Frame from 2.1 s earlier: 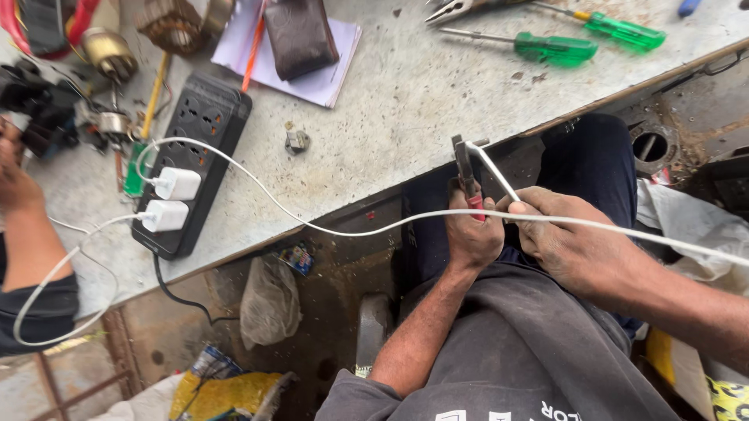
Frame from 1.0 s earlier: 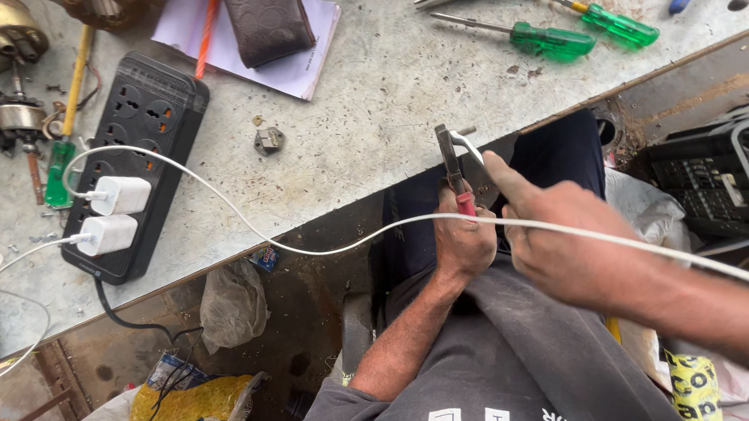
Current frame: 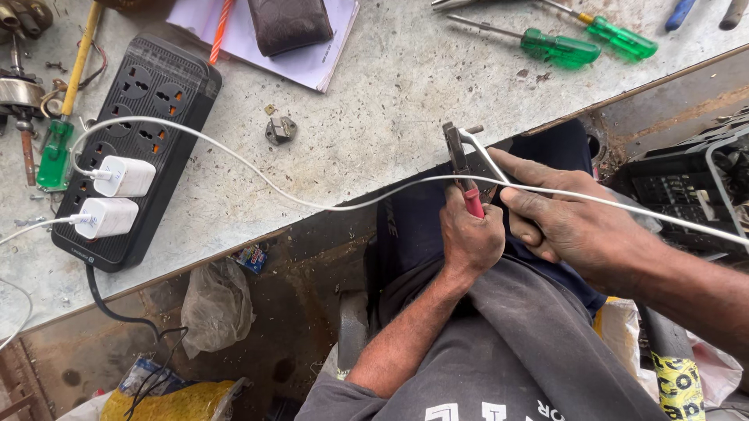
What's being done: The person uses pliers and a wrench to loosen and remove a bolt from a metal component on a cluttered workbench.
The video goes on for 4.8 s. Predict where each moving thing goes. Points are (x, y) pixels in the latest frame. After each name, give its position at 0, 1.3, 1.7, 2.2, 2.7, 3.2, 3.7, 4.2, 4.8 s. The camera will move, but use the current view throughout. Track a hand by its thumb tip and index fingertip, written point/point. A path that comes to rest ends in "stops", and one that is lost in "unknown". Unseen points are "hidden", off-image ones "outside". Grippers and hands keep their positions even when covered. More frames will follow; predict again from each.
red-handled pliers: (466, 182) (492, 200) (521, 199) (493, 168) (489, 170) (485, 177) (481, 178) (482, 182) (481, 186)
silver ring wrench: (501, 177) (509, 149) (596, 176) (537, 164) (528, 170) (523, 170) (511, 177) (511, 182) (509, 184)
metal bolt with nut: (472, 131) (483, 100) (593, 131) (524, 117) (509, 121) (499, 126) (495, 132) (497, 137) (498, 140)
left hand: (490, 207)/(478, 190) (499, 222)/(499, 203) (518, 235)/(524, 193) (515, 208)/(508, 140) (513, 202)/(501, 139) (511, 207)/(517, 160) (502, 205)/(501, 148) (506, 201)/(505, 177) (502, 195)/(498, 184)
right hand: (513, 195)/(495, 160) (511, 197)/(506, 122) (586, 212)/(603, 159) (540, 199)/(541, 143) (526, 202)/(529, 144) (519, 204)/(523, 151) (511, 210)/(511, 160) (507, 208)/(508, 157) (505, 203)/(513, 155)

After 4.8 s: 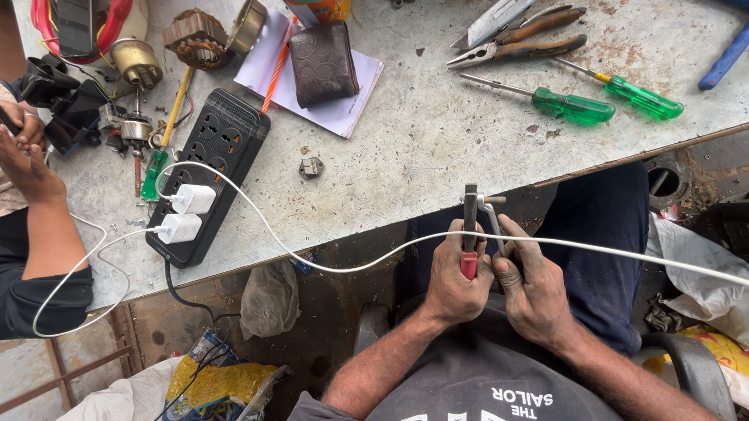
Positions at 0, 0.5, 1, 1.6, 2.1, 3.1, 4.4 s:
red-handled pliers: (469, 243) (453, 240) (450, 244) (453, 243) (457, 241) (455, 243) (464, 243)
silver ring wrench: (500, 243) (483, 245) (480, 253) (482, 255) (476, 250) (483, 244) (483, 234)
metal bolt with nut: (491, 200) (458, 185) (451, 190) (459, 189) (466, 192) (468, 194) (476, 192)
left hand: (491, 255)/(485, 244) (469, 242)/(479, 250) (463, 250)/(485, 258) (435, 258)/(490, 242) (439, 256)/(491, 253) (475, 277)/(489, 272) (488, 276)/(483, 276)
right hand: (494, 262)/(507, 215) (490, 297)/(510, 237) (463, 331)/(512, 249) (461, 325)/(485, 258) (477, 304)/(499, 257) (480, 280)/(480, 230) (482, 265)/(482, 226)

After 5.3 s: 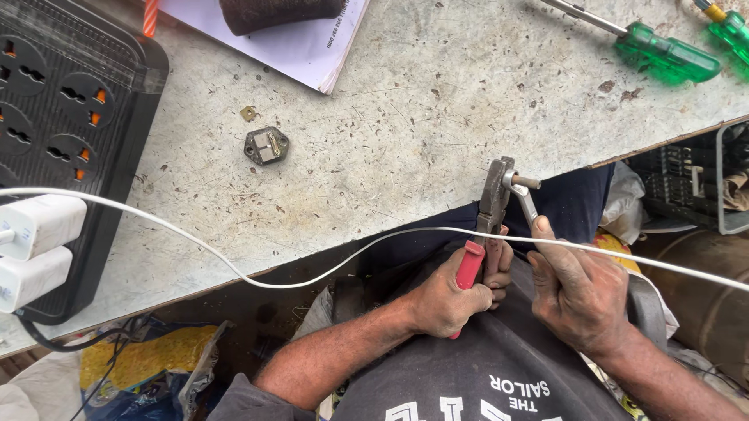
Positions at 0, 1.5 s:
red-handled pliers: (483, 234) (498, 225)
silver ring wrench: (537, 232) (553, 218)
metal bolt with nut: (523, 181) (537, 167)
left hand: (488, 301)/(497, 276) (513, 280)/(525, 251)
right hand: (528, 254)/(536, 217) (544, 243)/(558, 208)

